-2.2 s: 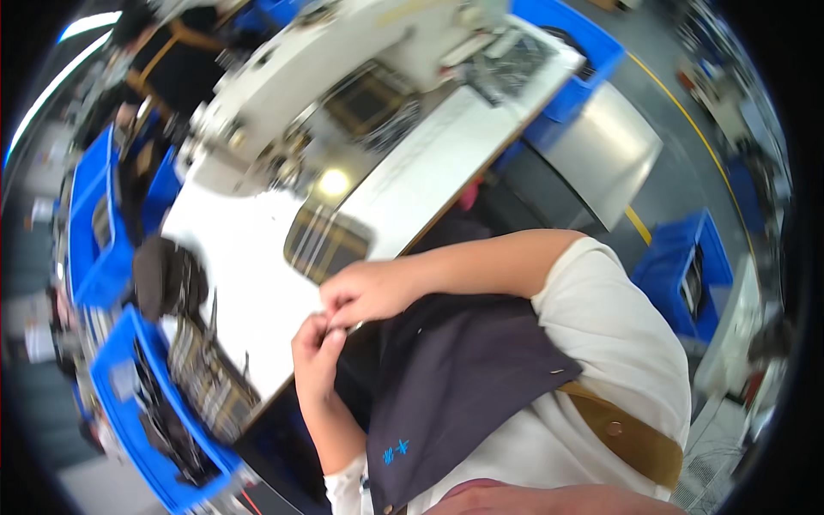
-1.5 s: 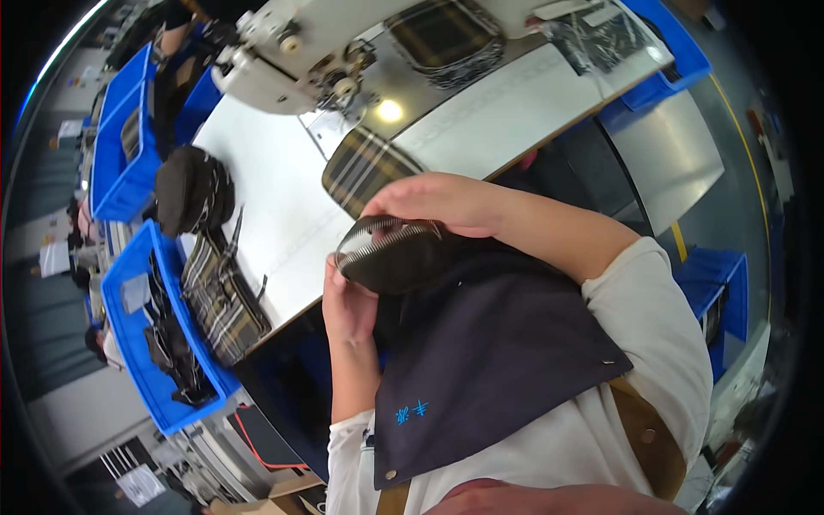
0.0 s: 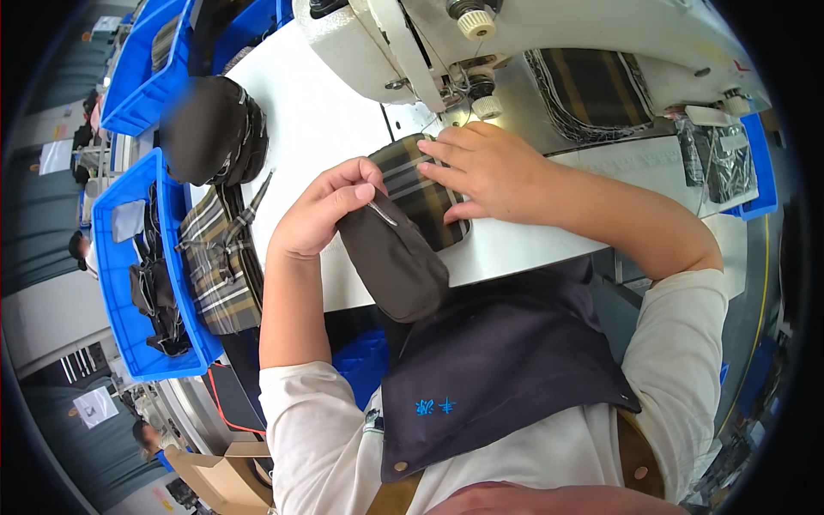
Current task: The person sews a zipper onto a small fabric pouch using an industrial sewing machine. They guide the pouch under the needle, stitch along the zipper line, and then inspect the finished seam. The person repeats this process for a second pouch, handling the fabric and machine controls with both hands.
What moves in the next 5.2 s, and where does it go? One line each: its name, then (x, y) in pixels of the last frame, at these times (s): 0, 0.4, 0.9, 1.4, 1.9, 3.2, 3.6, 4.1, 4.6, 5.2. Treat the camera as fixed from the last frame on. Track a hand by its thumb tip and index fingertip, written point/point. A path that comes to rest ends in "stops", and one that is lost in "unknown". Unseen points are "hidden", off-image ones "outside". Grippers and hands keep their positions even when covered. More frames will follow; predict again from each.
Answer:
dark brown zippered pouch: (393, 257) (404, 222) (404, 227) (410, 229) (409, 224) (401, 182) (400, 172) (395, 148) (394, 141) (391, 136)
plaid fabric panel: (420, 191) (461, 237) (442, 182) hidden hidden hidden hidden hidden hidden hidden
left hand: (373, 192)/(376, 188) (414, 160)/(407, 154) (419, 170)/(410, 160) (416, 171)/(412, 161) (417, 164)/(413, 156) (409, 115)/(402, 104) (411, 94)/(410, 75) (437, 179)/(436, 137) (439, 180)/(440, 139) (427, 165)/(432, 129)
right hand: (454, 212)/(427, 167) (464, 207)/(462, 197) (480, 242)/(464, 224) (481, 251)/(463, 224) (476, 250)/(459, 219) (472, 182)/(461, 171) (477, 170)/(475, 166) (467, 163)/(468, 154) (466, 177)/(472, 166) (466, 186)/(454, 164)

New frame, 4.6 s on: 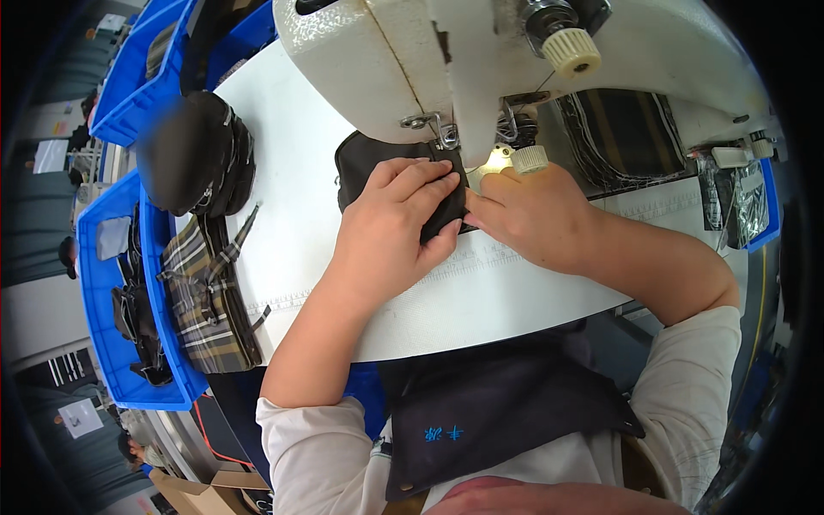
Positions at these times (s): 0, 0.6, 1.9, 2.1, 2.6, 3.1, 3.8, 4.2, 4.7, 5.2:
dark brown zippered pouch: (397, 178) (394, 172) (382, 151) (382, 150) (368, 144) (386, 138) (379, 132) (377, 133) (375, 131) (374, 143)
left hand: (447, 226)/(450, 179) (434, 208)/(441, 166) (433, 180)/(438, 155) (434, 177)/(436, 160) (434, 168)/(435, 153) (408, 174)/(413, 153) (417, 172)/(423, 149) (427, 168)/(421, 147) (435, 168)/(425, 148) (419, 166)/(409, 142)
right hand: (476, 222)/(484, 209) (476, 232)/(465, 207) (468, 220)/(455, 187) (466, 219)/(451, 186) (463, 212)/(458, 184) (473, 201)/(472, 183) (462, 159)/(463, 155) (459, 159)/(461, 155) (459, 159)/(457, 155) (440, 168)/(442, 165)

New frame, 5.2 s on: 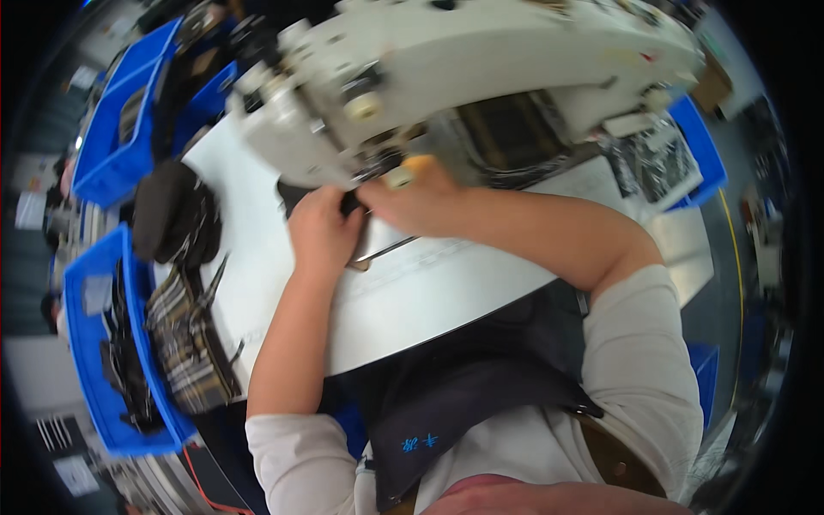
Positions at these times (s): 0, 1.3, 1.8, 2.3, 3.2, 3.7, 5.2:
dark brown zippered pouch: (317, 194) (324, 211) (311, 204) (312, 207) (310, 203) (314, 205) (314, 216)
left hand: (356, 209)/(346, 190) (354, 223)/(367, 202) (357, 222)/(370, 202) (365, 221)/(371, 197) (345, 224)/(364, 198) (359, 231)/(373, 203) (368, 230)/(370, 197)
right hand: (371, 207)/(374, 205) (404, 232)/(398, 224) (402, 233)/(398, 223) (402, 226)/(397, 218) (403, 224)/(396, 216) (407, 234)/(399, 224) (405, 227)/(395, 214)

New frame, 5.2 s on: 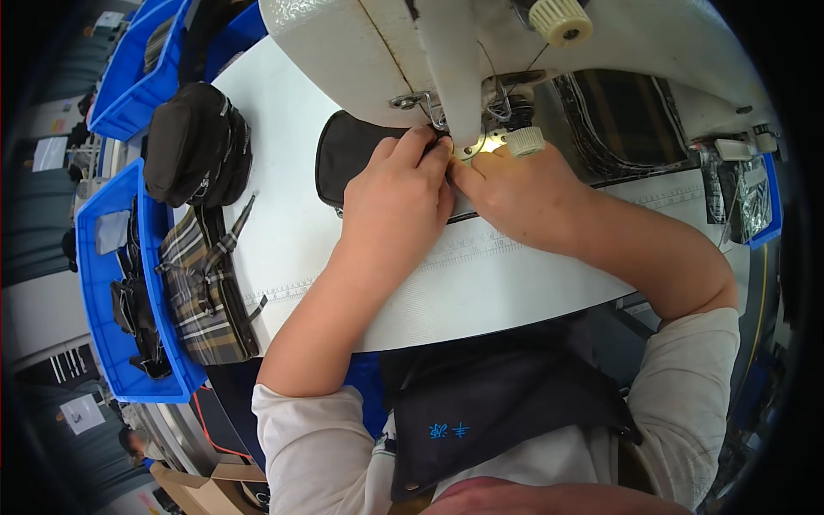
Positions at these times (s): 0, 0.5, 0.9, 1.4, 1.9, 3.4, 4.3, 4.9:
dark brown zippered pouch: (367, 158) (373, 156) (373, 157) (376, 167) (370, 170) (375, 162) (382, 150) (382, 146)
left hand: (433, 184)/(441, 145) (423, 182)/(429, 138) (437, 165)/(435, 144) (422, 183)/(439, 155) (436, 200)/(450, 162) (416, 191)/(448, 153) (445, 166)/(437, 138) (431, 166)/(440, 144)
right hand: (479, 188)/(468, 171) (473, 214)/(448, 184) (473, 214)/(455, 183) (475, 219)/(459, 189) (482, 225)/(477, 201) (485, 221)/(474, 197) (475, 156)/(468, 145) (475, 165)/(473, 158)

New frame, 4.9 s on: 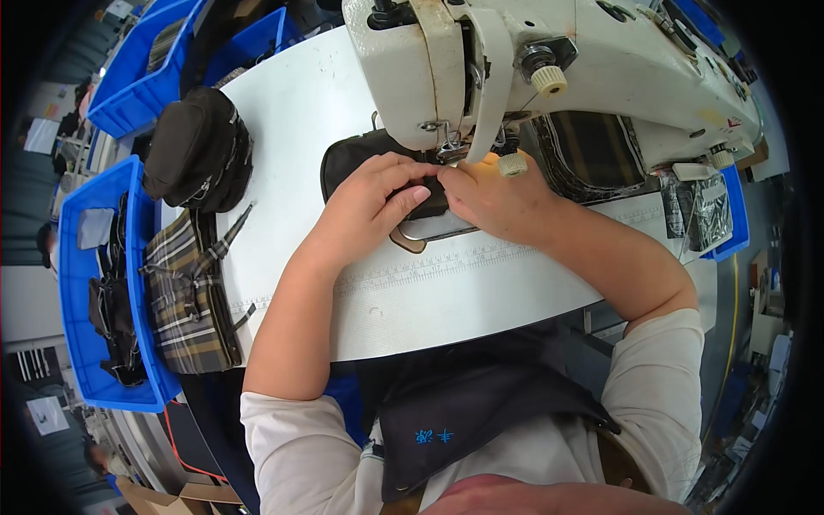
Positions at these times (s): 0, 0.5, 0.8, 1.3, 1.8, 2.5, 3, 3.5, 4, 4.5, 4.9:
dark brown zippered pouch: (379, 169) (377, 170) (378, 168) (380, 173) (380, 173) (377, 178) (379, 180) (378, 183) (372, 175) (368, 170) (360, 170)
right hand: (459, 191)/(458, 185) (456, 184)/(459, 179) (454, 188)/(455, 180) (458, 184)/(451, 175) (454, 195)/(447, 189) (444, 261)/(435, 222) (446, 266)/(437, 227) (445, 270)/(437, 229) (443, 270)/(440, 220) (440, 269)/(439, 220) (444, 262)/(443, 216)

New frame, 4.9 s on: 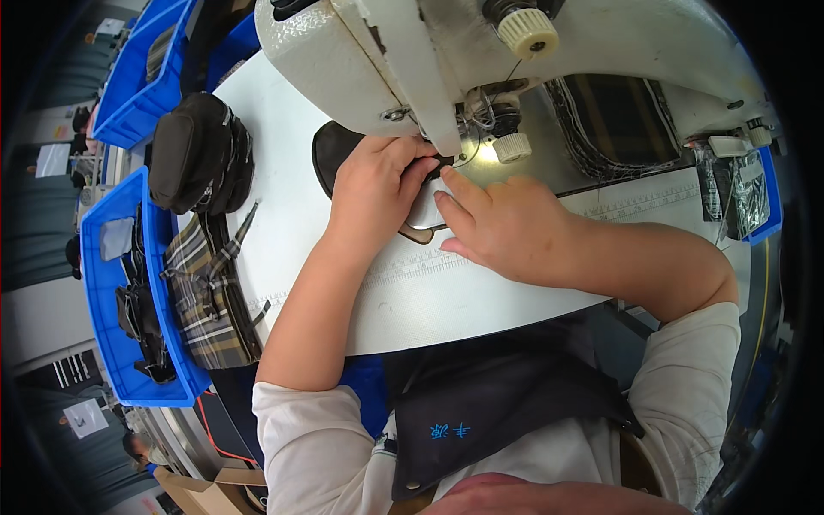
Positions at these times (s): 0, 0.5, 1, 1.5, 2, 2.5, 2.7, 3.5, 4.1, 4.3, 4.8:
dark brown zippered pouch: (360, 157) (357, 156) (356, 156) (351, 155) (351, 156) (372, 169) (373, 174) (373, 172) (373, 173) (374, 172) (386, 172)
left hand: (429, 165)/(430, 150) (429, 159)/(430, 143) (432, 159)/(427, 147) (427, 152)/(424, 143) (430, 149)/(424, 144) (430, 198)/(428, 163) (428, 204)/(436, 160) (429, 202)/(447, 159) (430, 189)/(437, 154) (434, 189)/(439, 154) (444, 208)/(439, 153)
right hand: (459, 248)/(455, 200) (458, 244)/(449, 196) (449, 240)/(449, 199) (447, 234)/(451, 189) (456, 232)/(451, 190) (462, 230)/(455, 188) (465, 226)/(459, 188) (485, 189)/(469, 169) (484, 193)/(475, 179) (481, 193)/(476, 180) (489, 195)/(476, 177)

